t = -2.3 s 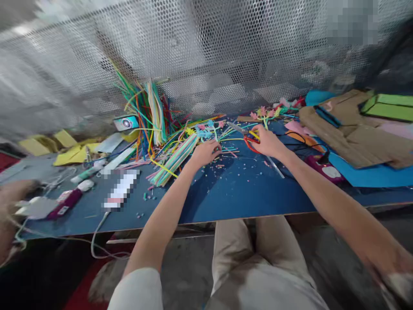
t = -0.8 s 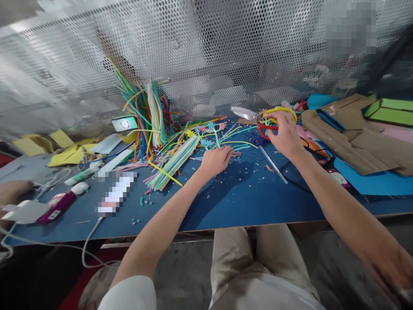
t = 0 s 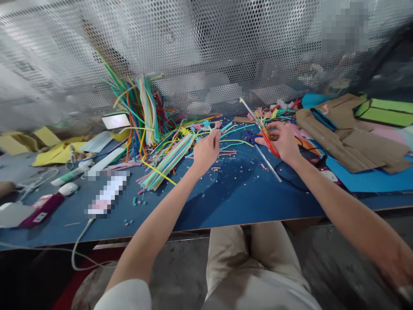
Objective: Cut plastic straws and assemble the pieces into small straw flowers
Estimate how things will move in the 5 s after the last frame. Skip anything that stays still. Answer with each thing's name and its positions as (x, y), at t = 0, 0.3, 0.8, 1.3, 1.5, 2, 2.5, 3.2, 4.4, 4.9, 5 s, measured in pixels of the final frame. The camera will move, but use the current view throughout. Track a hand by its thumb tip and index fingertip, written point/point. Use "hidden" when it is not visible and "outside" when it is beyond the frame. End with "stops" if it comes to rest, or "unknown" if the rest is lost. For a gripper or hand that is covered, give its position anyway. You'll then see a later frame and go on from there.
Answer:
scissors with red and yellow handles: (261, 129) (258, 136) (255, 139) (247, 152) (245, 156) (244, 157) (244, 158) (243, 155) (252, 141) stops
light blue straw: hidden hidden hidden hidden hidden hidden hidden hidden (166, 130) (176, 116) (175, 118)
small pink and blue straw flower: (210, 127) (210, 127) (210, 127) (210, 127) (210, 127) (210, 127) (210, 127) (210, 127) (210, 127) (212, 114) (213, 125)
left hand: (219, 135)/(220, 135) (216, 140)/(219, 137) (220, 145)/(220, 139) (224, 146)/(224, 143) (224, 146)/(224, 146) (223, 148)/(224, 149) (223, 148)/(224, 150) (221, 146)/(222, 147) (202, 134)/(205, 132) (206, 123)/(206, 121) (206, 128)/(203, 126)
right hand: (256, 141)/(265, 132) (252, 144)/(260, 146) (249, 151)/(259, 142) (240, 164)/(249, 157) (238, 169)/(245, 161) (237, 170)/(244, 164) (241, 167)/(247, 163) (241, 162)/(247, 159) (246, 151)/(253, 150) stops

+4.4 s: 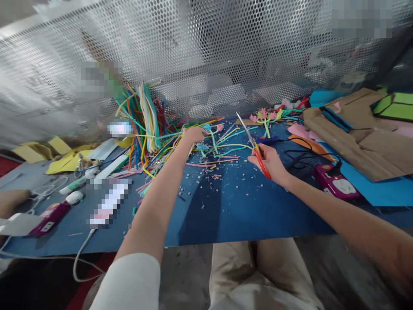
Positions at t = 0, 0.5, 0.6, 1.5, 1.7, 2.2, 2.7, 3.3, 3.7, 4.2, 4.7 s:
light blue straw: (166, 136) (177, 122) (175, 123) (170, 113) (173, 133) (239, 157) (240, 158) (240, 162) (240, 161) (240, 157) (239, 160)
small pink and blue straw flower: (212, 133) (213, 118) (215, 129) stops
left hand: (203, 139)/(206, 137) (207, 127)/(207, 125) (207, 132)/(204, 130) (209, 130)/(215, 123) (221, 145)/(225, 136) (235, 165)/(239, 154) (236, 168)/(241, 157) (235, 168)/(239, 153) (237, 165)/(236, 159) stops

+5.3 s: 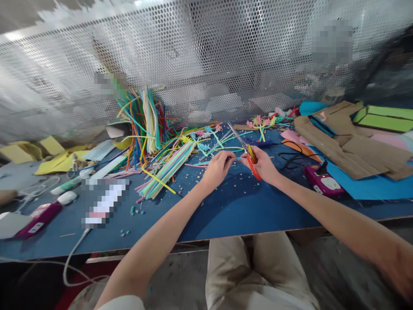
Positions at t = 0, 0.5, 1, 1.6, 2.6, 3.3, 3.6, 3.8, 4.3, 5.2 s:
scissors with red and yellow handles: (248, 152) (258, 143) (281, 131) (253, 149) (260, 143) (267, 142) (268, 141) (268, 141) (267, 142) (249, 161)
light blue straw: (238, 158) (241, 157) (247, 144) (243, 141) (248, 146) (252, 142) (254, 140) (254, 140) (254, 139) (237, 121)
left hand: (234, 160)/(235, 159) (234, 161)/(237, 162) (230, 157)/(232, 165) (238, 164)/(241, 170) (221, 176)/(221, 176) (236, 164)/(237, 165) (238, 165)/(240, 164) (240, 168)/(240, 168) (241, 170)/(241, 169) (226, 153)/(226, 153)
right hand: (239, 162)/(247, 158) (247, 153)/(254, 148) (265, 136)/(270, 138) (239, 161)/(246, 156) (245, 153)/(253, 151) (247, 150)/(257, 148) (248, 149)/(258, 147) (249, 149)/(259, 147) (248, 149)/(258, 148) (243, 170)/(253, 166)

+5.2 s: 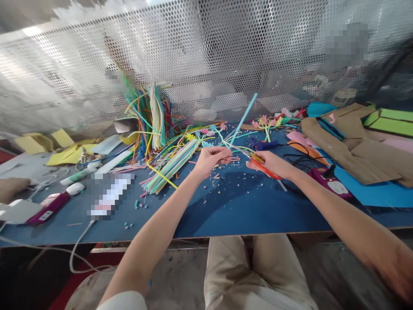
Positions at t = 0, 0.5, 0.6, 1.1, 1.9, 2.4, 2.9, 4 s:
scissors with red and yellow handles: (254, 160) (253, 166) (252, 166) (247, 165) (249, 157) (250, 157) (250, 157) (259, 147)
light blue straw: (243, 120) (247, 125) (249, 125) (248, 126) (242, 158) (241, 158) (239, 158) (250, 150)
left hand: (231, 152)/(231, 152) (232, 157)/(232, 158) (232, 157)/(231, 158) (231, 155)/(228, 156) (239, 170)/(240, 169) (234, 165)/(235, 164) (228, 165)/(227, 165) (243, 164)/(241, 165)
right hand: (247, 169)/(257, 166) (244, 175)/(253, 171) (245, 177)/(252, 171) (245, 174)/(250, 170) (245, 164)/(254, 162) (246, 163)/(253, 162) (245, 163)/(253, 162) (246, 157)/(254, 154)

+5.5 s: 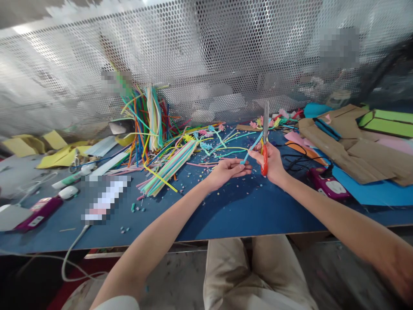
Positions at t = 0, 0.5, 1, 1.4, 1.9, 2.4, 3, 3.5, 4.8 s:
scissors with red and yellow handles: (265, 144) (261, 145) (254, 151) (255, 151) (254, 150) (254, 151) (254, 151) (256, 157) (252, 169)
light blue straw: (254, 146) (253, 144) (252, 141) (253, 140) (253, 139) (253, 138) (251, 137) (233, 121) (251, 140)
left hand: (246, 167)/(249, 165) (245, 166)/(247, 166) (246, 167)/(245, 168) (245, 166)/(245, 168) (245, 167)/(245, 170) (246, 167)/(248, 168) (241, 161)/(242, 163) (230, 152)/(232, 152) (234, 165)/(237, 165)
right hand: (250, 151)/(259, 151) (247, 154)/(254, 153) (243, 161)/(249, 156) (244, 162)/(249, 157) (244, 160)/(250, 156) (243, 162)/(250, 157) (244, 160)/(251, 157) (250, 168)/(257, 163) (248, 183)/(254, 173)

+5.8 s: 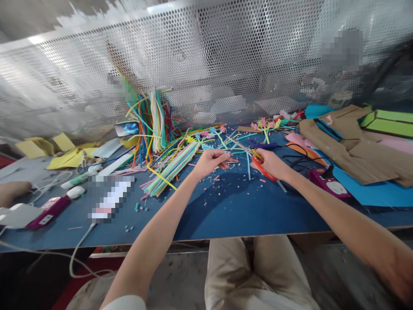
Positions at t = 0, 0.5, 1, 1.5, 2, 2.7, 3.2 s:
scissors with red and yellow handles: (255, 158) (254, 159) (252, 165) (257, 149) (247, 163) (249, 164) (251, 164)
left hand: (231, 156)/(232, 158) (232, 157)/(234, 156) (235, 159)/(235, 160) (238, 162)/(238, 162) (234, 176)/(230, 173) (233, 165)/(233, 170) (234, 164)/(236, 169)
right hand: (251, 164)/(258, 162) (252, 165)/(257, 163) (246, 172)/(255, 166) (252, 155)/(261, 157) (249, 170)/(253, 165) (254, 172)/(253, 167) (257, 170)/(256, 165)

